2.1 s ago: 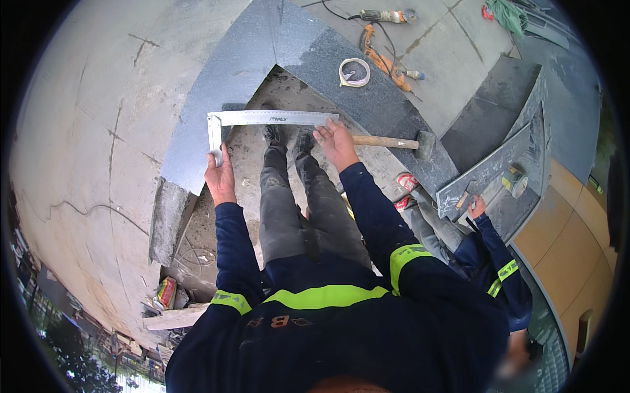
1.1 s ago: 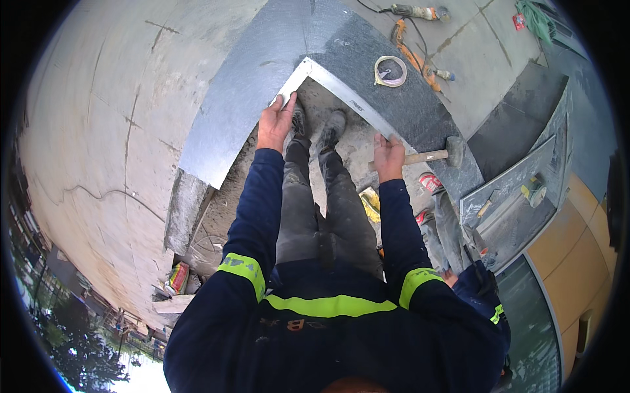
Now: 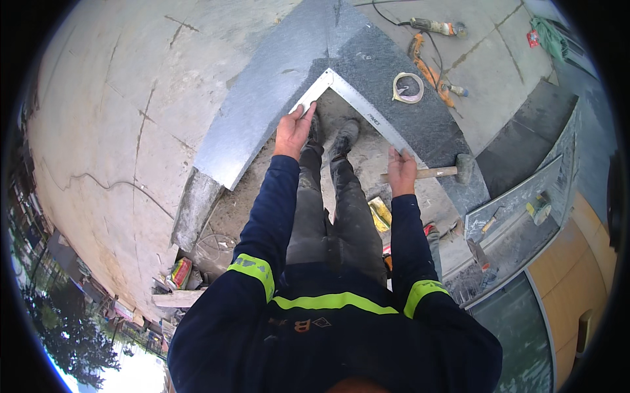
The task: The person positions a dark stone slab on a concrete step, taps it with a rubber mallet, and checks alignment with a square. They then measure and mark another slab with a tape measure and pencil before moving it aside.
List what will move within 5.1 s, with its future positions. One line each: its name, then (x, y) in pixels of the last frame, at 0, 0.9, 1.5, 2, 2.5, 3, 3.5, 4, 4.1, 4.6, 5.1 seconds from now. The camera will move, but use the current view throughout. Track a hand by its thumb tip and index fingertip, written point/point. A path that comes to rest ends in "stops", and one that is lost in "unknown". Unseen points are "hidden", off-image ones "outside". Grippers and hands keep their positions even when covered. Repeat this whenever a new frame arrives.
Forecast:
metal try square: (352, 96) (342, 93) (337, 128) (448, 125) (395, 65) (390, 74) stops
roll of masking tape: (408, 87) (408, 87) (408, 87) (409, 84) (340, 155) (350, 120) (390, 97) (402, 88) stops
left hand: (296, 107)/(301, 102) (303, 101)/(309, 97) (345, 125)/(347, 116) (427, 103)/(433, 85) (357, 193)/(355, 184) (351, 185)/(346, 175) (283, 233)/(280, 223) (340, 269)/(341, 234) (334, 278)/(348, 247) (377, 358)/(373, 342) (422, 327)/(424, 307)
right hand: (403, 149)/(404, 145) (411, 141)/(413, 137) (419, 209)/(418, 190) (452, 171)/(455, 171) (437, 122)/(447, 100) (404, 149)/(414, 129) (402, 144)/(418, 132) (346, 269)/(328, 258) (355, 285)/(346, 266) (375, 332)/(360, 334) (434, 320)/(424, 309)

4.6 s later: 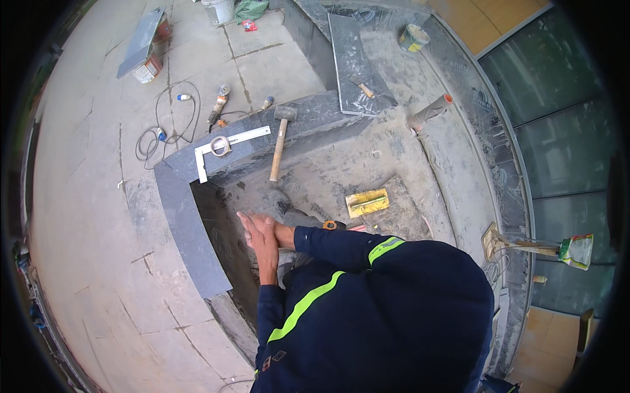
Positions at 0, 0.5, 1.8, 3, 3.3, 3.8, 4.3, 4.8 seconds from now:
wooden-handled putty knife: (363, 87) (363, 87) (393, 74) (157, 156) (154, 160) (157, 161) (175, 169) (183, 168)
left hand: (264, 216)/(240, 209) (289, 164)/(282, 161) (289, 113)/(287, 118) (155, 216)/(141, 218) stops
right hand: (246, 208)/(243, 222) (291, 150)/(281, 161) (376, 51)/(375, 48) (132, 168)/(134, 164) (131, 172)/(133, 168) (133, 172)/(135, 169) (144, 176)/(146, 173) (146, 176)/(148, 172)

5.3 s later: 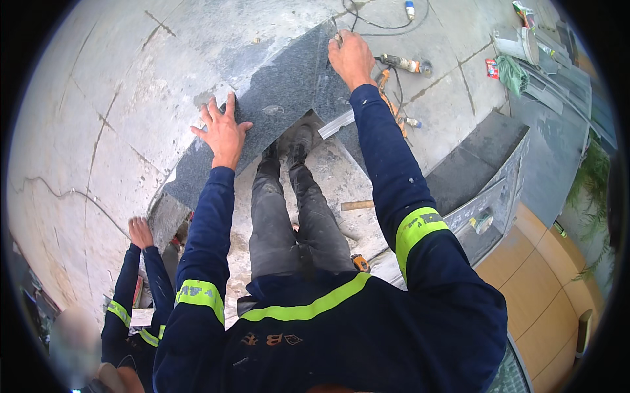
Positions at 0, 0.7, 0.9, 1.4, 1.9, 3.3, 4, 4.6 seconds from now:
wooden-handled putty knife: (337, 32) (323, 127) (334, 121) (343, 40) (337, 70) (334, 32) (335, 36) (326, 104)
left hand: (247, 126)/(231, 93) (247, 129)/(230, 97) (249, 129)/(233, 97) (256, 123)/(240, 91) (254, 116)/(240, 83) (248, 125)/(233, 93) unknown
right hand: (332, 42)/(339, 37) (328, 134)/(331, 129) (336, 133)/(343, 120) (342, 49)/(348, 40) (337, 83)/(341, 70) (331, 41)/(337, 38) (331, 49)/(337, 46) (329, 110)/(333, 107)

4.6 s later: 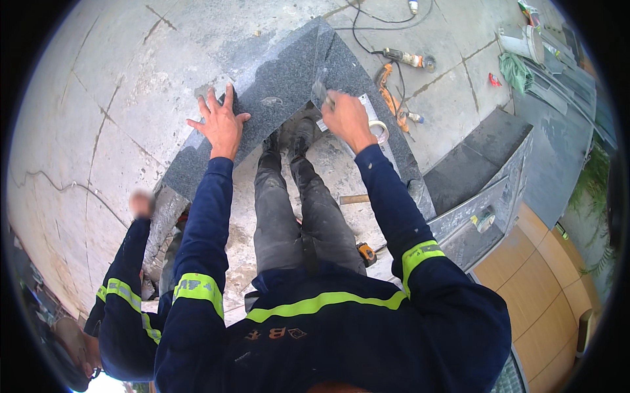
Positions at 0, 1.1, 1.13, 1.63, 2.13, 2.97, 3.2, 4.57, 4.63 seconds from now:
wooden-handled putty knife: (324, 95) (321, 96) (319, 103) (329, 102) (328, 59) (243, 116) (256, 142) (342, 40) (338, 33)
left hand: (246, 117)/(230, 84) (244, 118)/(228, 86) (244, 118)/(228, 87) (245, 118)/(230, 86) (247, 116)/(231, 83) (226, 107)/(236, 108) (196, 132)/(205, 126) (296, 198)/(285, 186) (295, 199)/(284, 188)
right hand: (328, 101)/(331, 98) (322, 108)/(325, 99) (322, 114)/(325, 106) (327, 113)/(337, 96) (327, 70)/(336, 53) (248, 139)/(240, 118) (284, 155)/(271, 138) (339, 57)/(345, 46) (336, 49)/(343, 36)

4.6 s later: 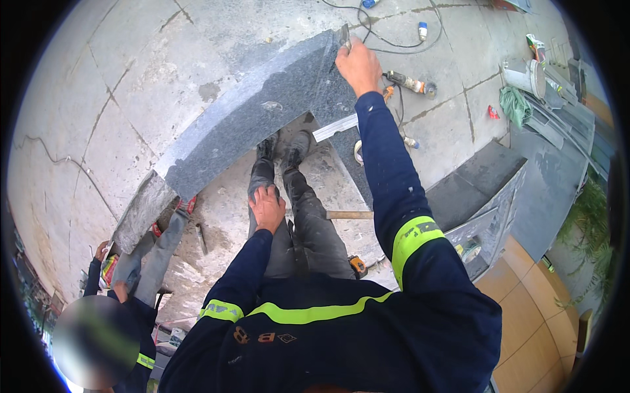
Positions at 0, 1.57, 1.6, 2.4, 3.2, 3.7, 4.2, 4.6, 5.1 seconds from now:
wooden-handled putty knife: (346, 38) (268, 295) (269, 296) (146, 324) (361, 336) (404, 317) (425, 297) (429, 310) (437, 281)
long dark stone slab: (472, 224) (472, 224) (472, 224) (472, 224) (472, 224) (472, 224) (472, 224) (472, 224) (449, 266)
left hand: (281, 200)/(271, 186) (171, 328)/(168, 303) (174, 331)/(174, 310) (150, 324)/(153, 323) (243, 340)/(237, 336) (396, 320)/(399, 314) (376, 323)/(377, 318) (363, 316)/(361, 311) (411, 293)/(407, 289)
right hand: (342, 52)/(350, 43) (267, 301)/(261, 286) (266, 302)/(264, 287) (205, 359)/(201, 353) (359, 338)/(358, 332) (405, 320)/(405, 310) (432, 297)/(434, 290) (445, 305)/(442, 297) (448, 278)/(446, 275)

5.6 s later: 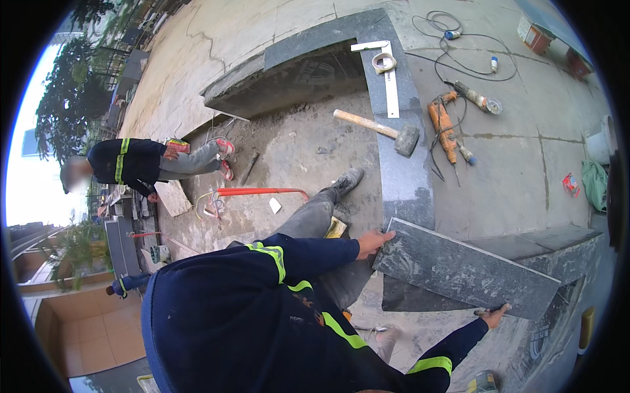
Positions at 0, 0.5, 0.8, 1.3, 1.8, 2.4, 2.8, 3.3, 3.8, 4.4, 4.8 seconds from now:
wooden-handled putty knife: (483, 312) (496, 296) (487, 294) (476, 289) (416, 283) (197, 161) (152, 126) (139, 109) (126, 122) (142, 88) (138, 70)
long dark stone slab: (465, 272) (470, 255) (470, 239) (474, 242) (422, 220) (218, 143) (163, 130) (147, 119) (133, 127) (151, 85) (152, 64)
left hand: (397, 233)/(387, 239) (414, 219)/(407, 220) (408, 184)/(393, 190) (408, 185)/(392, 191) (305, 138)/(308, 149) (148, 144)/(157, 150) (120, 165)/(128, 169) (112, 157)/(118, 160) (106, 158)/(110, 160) (122, 102)/(126, 103) (127, 69)/(131, 70)
right hand: (508, 303)/(499, 306) (516, 285)/(510, 286) (507, 289)/(504, 289) (493, 295)/(491, 287) (452, 283)/(456, 274) (191, 138)/(204, 139) (143, 109)/(151, 112) (136, 99)/(138, 103) (125, 114)/(126, 117) (142, 80)/(146, 83) (139, 64)/(143, 66)

